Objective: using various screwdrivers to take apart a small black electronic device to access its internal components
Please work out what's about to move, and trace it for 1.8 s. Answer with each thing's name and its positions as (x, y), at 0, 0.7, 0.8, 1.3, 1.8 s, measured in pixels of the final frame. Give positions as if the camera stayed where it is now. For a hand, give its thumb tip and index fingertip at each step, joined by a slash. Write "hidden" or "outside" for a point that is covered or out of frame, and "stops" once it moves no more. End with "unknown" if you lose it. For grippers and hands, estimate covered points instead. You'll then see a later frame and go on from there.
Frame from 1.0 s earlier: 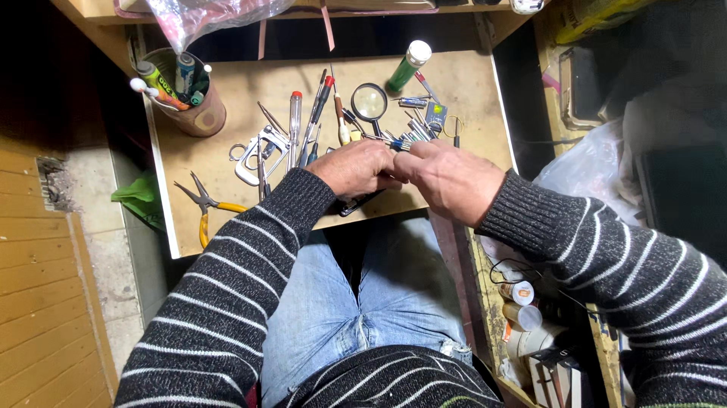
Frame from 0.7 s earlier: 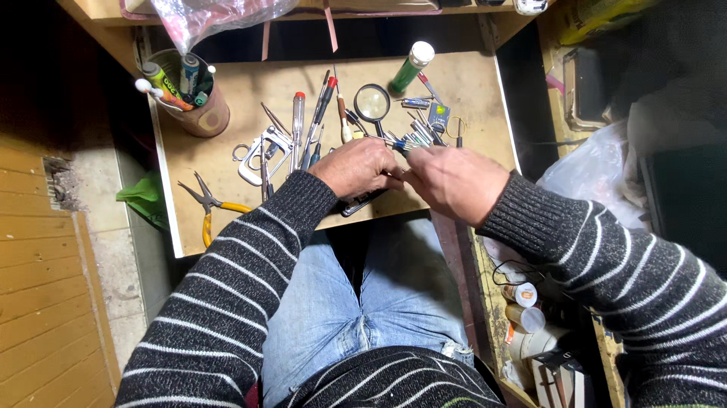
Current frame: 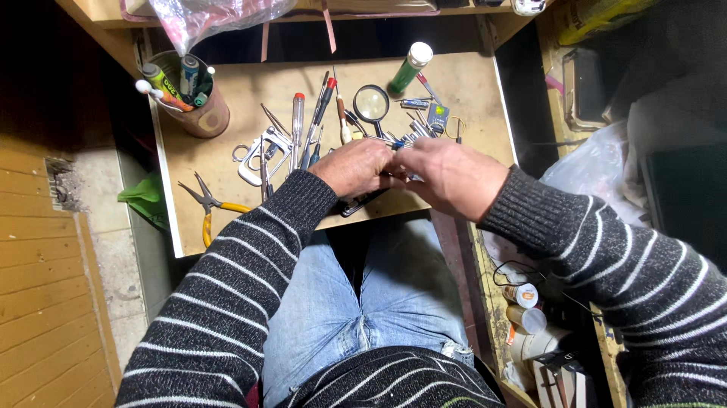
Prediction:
small black electronic device: (363, 199) (376, 191) (380, 188) hidden hidden
thin precision screwdriver with red cap: hidden (409, 175) (415, 170) (448, 172) (447, 183)
left hand: (409, 183)/(410, 183) (380, 184)/(379, 183) (380, 186)/(380, 183) (390, 188)/(384, 189) (393, 187)/(381, 183)
right hand: (411, 173)/(406, 173) (431, 180)/(433, 173) (442, 172)/(441, 169) (477, 177)/(473, 171) (477, 190)/(473, 185)

